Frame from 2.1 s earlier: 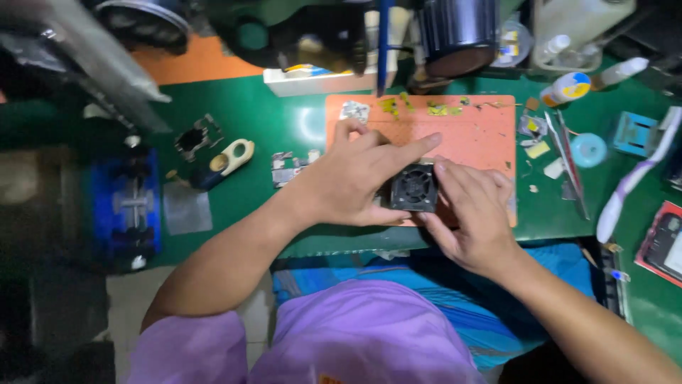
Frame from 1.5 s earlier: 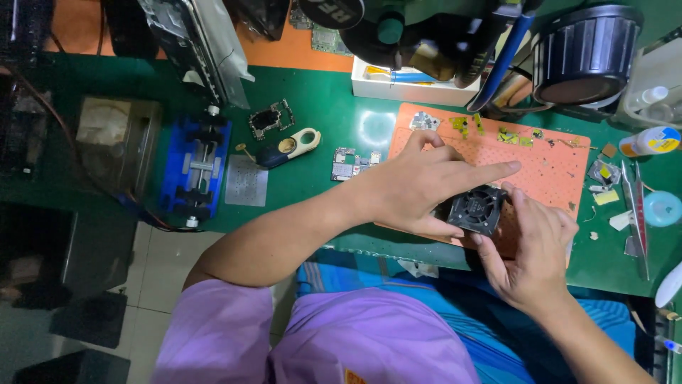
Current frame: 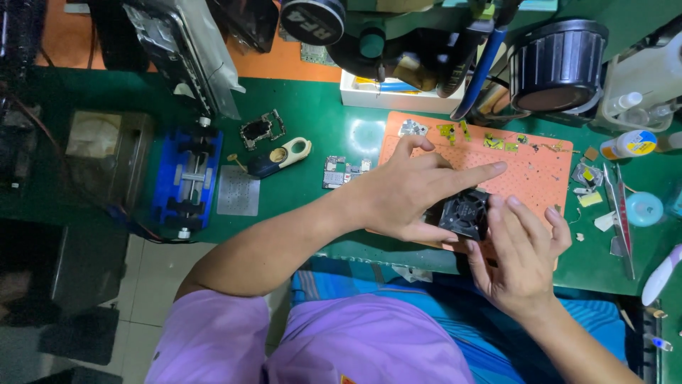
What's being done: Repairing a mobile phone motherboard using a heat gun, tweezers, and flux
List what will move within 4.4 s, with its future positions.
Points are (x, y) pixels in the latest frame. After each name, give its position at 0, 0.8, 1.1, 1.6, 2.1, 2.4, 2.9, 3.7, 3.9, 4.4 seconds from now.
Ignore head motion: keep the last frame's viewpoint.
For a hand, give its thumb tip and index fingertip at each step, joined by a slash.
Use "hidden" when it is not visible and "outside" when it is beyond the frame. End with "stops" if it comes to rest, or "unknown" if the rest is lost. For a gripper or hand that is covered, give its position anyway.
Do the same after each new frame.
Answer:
left hand: (459, 246)/(495, 172) (458, 246)/(499, 185) (454, 248)/(499, 178) (454, 243)/(493, 172) (452, 240)/(490, 171) (446, 241)/(492, 169) (449, 239)/(492, 170) stops

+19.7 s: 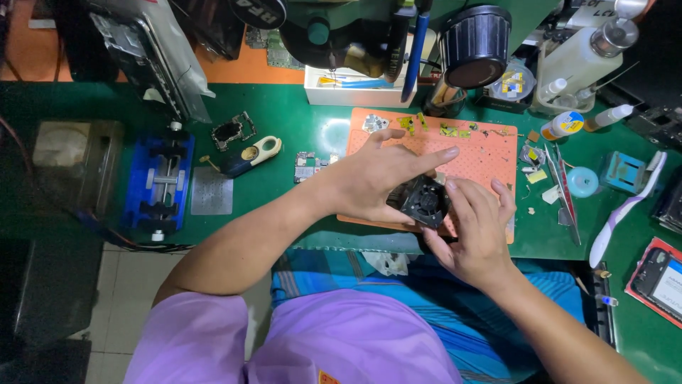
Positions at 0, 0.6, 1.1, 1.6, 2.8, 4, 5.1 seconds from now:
small black cube cooling fan: (423, 199) (425, 200) (425, 202) (332, 158) (275, 98) (267, 105) (270, 104)
left hand: (416, 224)/(454, 151) (418, 224)/(455, 152) (415, 228)/(454, 156) (331, 202)/(354, 141) (265, 109)/(288, 71) (265, 113)/(275, 82) (420, 194)/(393, 183)
right hand: (422, 220)/(447, 182) (423, 220)/(451, 184) (423, 222)/(454, 185) (434, 222)/(455, 187) (433, 212)/(444, 190) (407, 231)/(421, 188) (540, 102)/(571, 87)

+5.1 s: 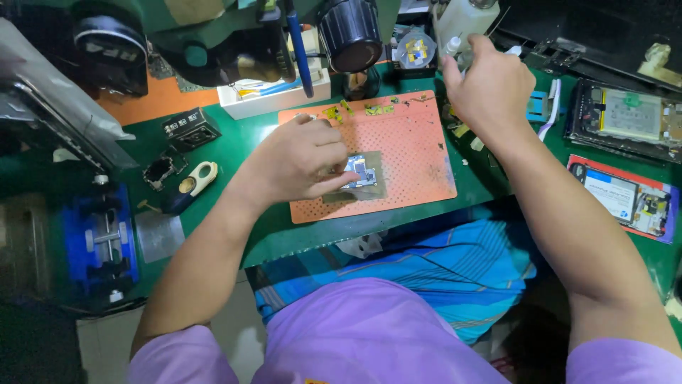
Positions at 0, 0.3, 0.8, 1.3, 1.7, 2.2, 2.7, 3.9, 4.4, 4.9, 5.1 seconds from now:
small dropper bottle of yellow flux: (452, 50) (457, 45) (404, 166) (395, 166) (386, 160) (379, 164) (376, 163) (378, 163) (374, 165) (381, 166) (380, 167)
left hand: (358, 174)/(329, 171) (347, 196)/(353, 152) (339, 189)/(353, 150) (339, 190)/(359, 149) (346, 194)/(360, 140) (346, 195)/(360, 133) stops
right hand: (445, 59)/(467, 38) (450, 45)/(466, 43) (414, 156)/(415, 152) (395, 175)/(398, 161) (388, 170)/(391, 156) (383, 169)/(387, 157) (383, 167)/(385, 157) (385, 165)/(388, 157) (383, 168)/(385, 159) stops

